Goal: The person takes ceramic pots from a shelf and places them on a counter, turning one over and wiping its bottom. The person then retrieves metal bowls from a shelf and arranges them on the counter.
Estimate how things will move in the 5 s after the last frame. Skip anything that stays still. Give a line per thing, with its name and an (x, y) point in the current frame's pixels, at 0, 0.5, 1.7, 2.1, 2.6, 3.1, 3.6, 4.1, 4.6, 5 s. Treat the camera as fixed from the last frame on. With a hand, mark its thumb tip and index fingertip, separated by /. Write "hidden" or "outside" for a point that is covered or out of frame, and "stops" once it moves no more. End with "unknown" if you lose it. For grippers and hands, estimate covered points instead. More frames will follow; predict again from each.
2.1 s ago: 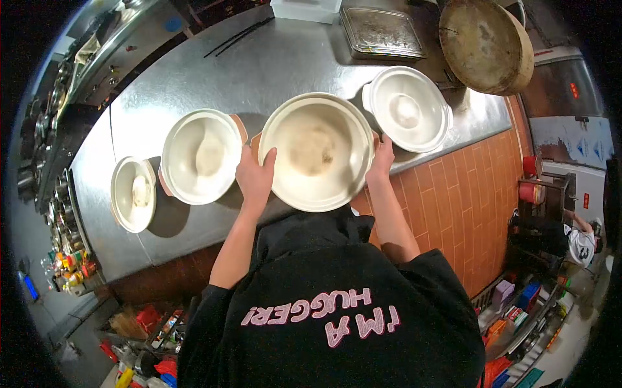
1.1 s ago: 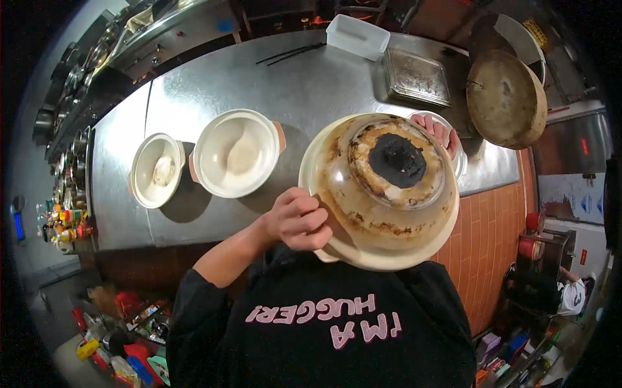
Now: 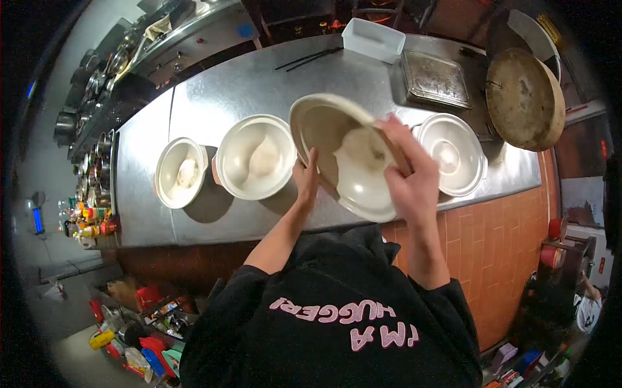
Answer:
cream ceramic pot with brown handles: (350, 157) (306, 158) (356, 179) (361, 172) (354, 173) stops
off-white ceramic pot with peach handles: (255, 157) (255, 157) (255, 157) (255, 157) (255, 157) (248, 159) (241, 189) (246, 203) (245, 203) (219, 220)
left hand: (316, 152)/(312, 150) (290, 124)/(302, 124) (318, 175)/(304, 178) (322, 169)/(312, 170) (242, 176)/(239, 180) (226, 172)/(226, 176) (221, 202)/(224, 205) (221, 212)/(222, 209) (217, 198)/(215, 198) (192, 249)/(184, 247)
right hand: (397, 168)/(385, 127) (305, 241)/(292, 229) (401, 187)/(401, 163) (405, 179)/(406, 159) (416, 179)/(418, 177) (311, 187)/(311, 189) (295, 194)/(298, 196) (286, 185)/(286, 182) (303, 173)/(295, 174) (279, 162)/(261, 167)

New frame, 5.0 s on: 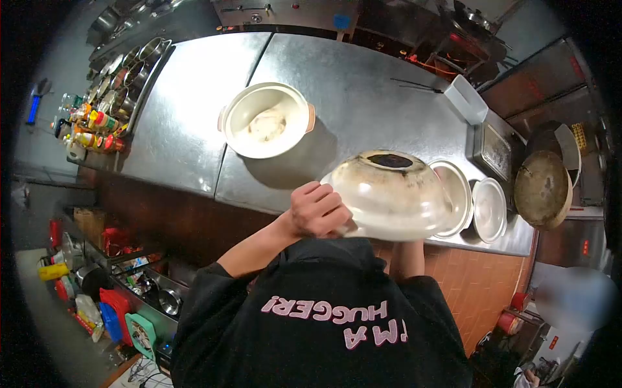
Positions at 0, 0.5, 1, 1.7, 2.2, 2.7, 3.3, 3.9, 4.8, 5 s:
off-white ceramic pot with peach handles: (389, 196) (402, 207) (396, 172) (350, 189) (344, 189) (318, 191) (390, 208) (377, 192) (359, 168) (360, 167)
left hand: (343, 215)/(336, 210) (346, 237)/(342, 231) (338, 187)/(319, 186) (309, 177)/(308, 175) (323, 174)/(326, 172) (303, 157)/(304, 153) (378, 230)/(370, 228) (365, 173)/(346, 168) (324, 150)/(315, 155) (319, 157)/(311, 164)
right hand: (441, 170)/(430, 167) (485, 172)/(468, 180) (479, 181)/(462, 176) (401, 183)/(405, 175) (378, 193)/(386, 167) (356, 243)/(364, 236) (397, 199)/(396, 190) (387, 210)/(390, 203) (396, 192)/(392, 194) (389, 198)/(384, 203)

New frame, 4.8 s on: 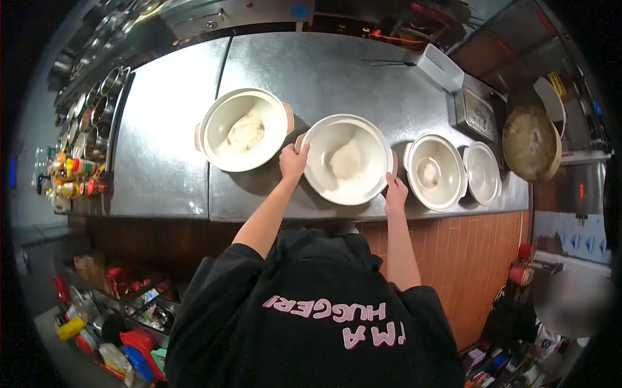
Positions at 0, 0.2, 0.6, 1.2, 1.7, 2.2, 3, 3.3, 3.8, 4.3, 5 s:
cream ceramic pot with scorched base: (244, 130) (244, 130) (244, 130) (240, 144) (234, 162) (237, 167) (191, 195) (198, 199) (239, 157) (295, 152) (253, 168)
left hand: (309, 148)/(300, 154) (305, 156)/(298, 164) (206, 157)/(209, 162) (205, 165)/(205, 163) (193, 166)/(194, 171) (194, 165)/(196, 167) (140, 160)/(153, 158) (128, 158)/(147, 162) (174, 136)/(172, 139) (228, 89)/(232, 89) (203, 134)/(210, 135)
right hand: (389, 175)/(384, 177) (383, 183)/(378, 188) (394, 198)/(390, 209) (341, 184)/(336, 192) (275, 169)/(279, 172) (267, 154)/(280, 161) (223, 218)/(216, 214) (239, 213)/(236, 212) (275, 172)/(284, 161) (275, 189)/(270, 191) (284, 179)/(282, 180)

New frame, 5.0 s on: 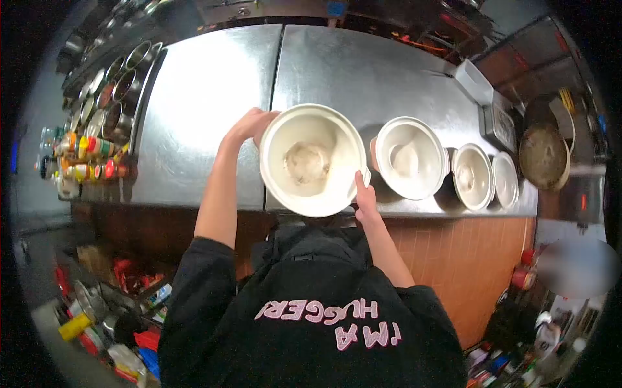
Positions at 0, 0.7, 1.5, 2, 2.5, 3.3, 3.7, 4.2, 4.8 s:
off-white ceramic pot with peach handles: (410, 158) (410, 158) (410, 158) (416, 164) (411, 176) (336, 146) (306, 141) stops
cream ceramic pot with scorched base: (313, 160) (301, 153) (283, 142) (283, 142) (283, 142) (283, 142) (291, 144) (301, 146) (312, 149)
left hand: (276, 117)/(280, 120) (264, 139)/(262, 142) (370, 173)/(363, 183) (377, 168)/(375, 169) (371, 169)/(359, 172) (283, 136)/(274, 143) (259, 136)/(250, 142) (262, 139)/(251, 144) (250, 129)/(247, 145)
right hand: (357, 173)/(350, 174) (351, 166)/(347, 162) (445, 187)/(441, 189) (434, 186)/(440, 179) (441, 177)/(440, 175) (391, 150)/(394, 142) (358, 136)/(361, 128) (354, 137)/(360, 130) (366, 137)/(359, 142)

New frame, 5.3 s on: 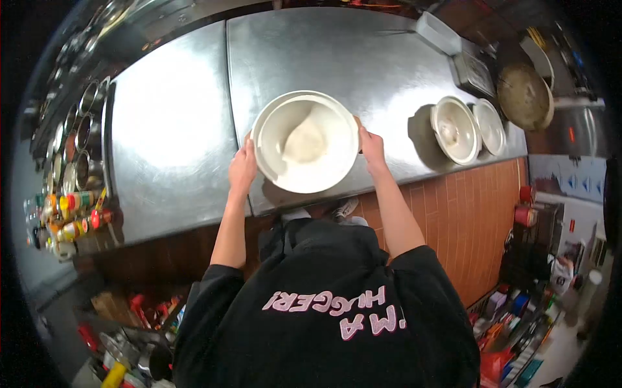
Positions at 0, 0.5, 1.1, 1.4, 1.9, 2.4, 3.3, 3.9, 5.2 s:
cream ceramic pot with brown handles: (456, 130) (456, 130) (455, 130) (458, 135) (449, 158) (400, 137) (360, 129) (358, 125) (385, 117)
off-white ceramic pot with peach handles: (305, 142) (359, 120) stops
cream ceramic pot with scorched base: (305, 145) hidden hidden hidden hidden hidden hidden hidden (372, 126)
left hand: (248, 140)/(250, 150) (271, 142)/(262, 147) (295, 147)/(289, 148) (305, 142)/(295, 142) (397, 156)/(390, 156) (346, 127)/(345, 135) (304, 125)/(301, 132) (304, 123)/(299, 133) (350, 155)/(327, 126)
right hand: (361, 127)/(354, 134) (417, 155)/(410, 157) (465, 156)/(459, 155) (462, 165)/(459, 162) (457, 193)/(455, 193) (428, 172)/(421, 166) (389, 153)/(393, 162) (388, 150)/(394, 168) (423, 136)/(416, 131)

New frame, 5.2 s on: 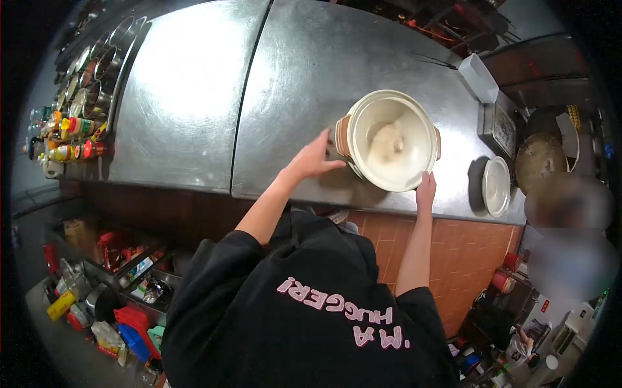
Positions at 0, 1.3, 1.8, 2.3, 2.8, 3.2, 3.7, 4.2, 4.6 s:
white ceramic pot with white handles: (497, 186) (497, 186) (497, 188) (477, 189) (470, 186) (498, 225) (498, 218) (473, 181) (448, 149)
left hand: (343, 167)/(331, 131) (331, 136)/(326, 122) (465, 189)/(462, 188) (463, 164)/(452, 162) (469, 165)/(458, 163) (493, 224)/(497, 221) (490, 205)/(493, 204) (457, 152)/(443, 156) (423, 121)/(401, 130)
right hand: (425, 172)/(421, 165) (465, 202)/(453, 198) (485, 206)/(480, 205) (474, 217)/(466, 221) (491, 198)/(481, 199) (513, 211)/(508, 214) (522, 214)/(517, 215) (510, 191)/(505, 185) (486, 165)/(482, 161)

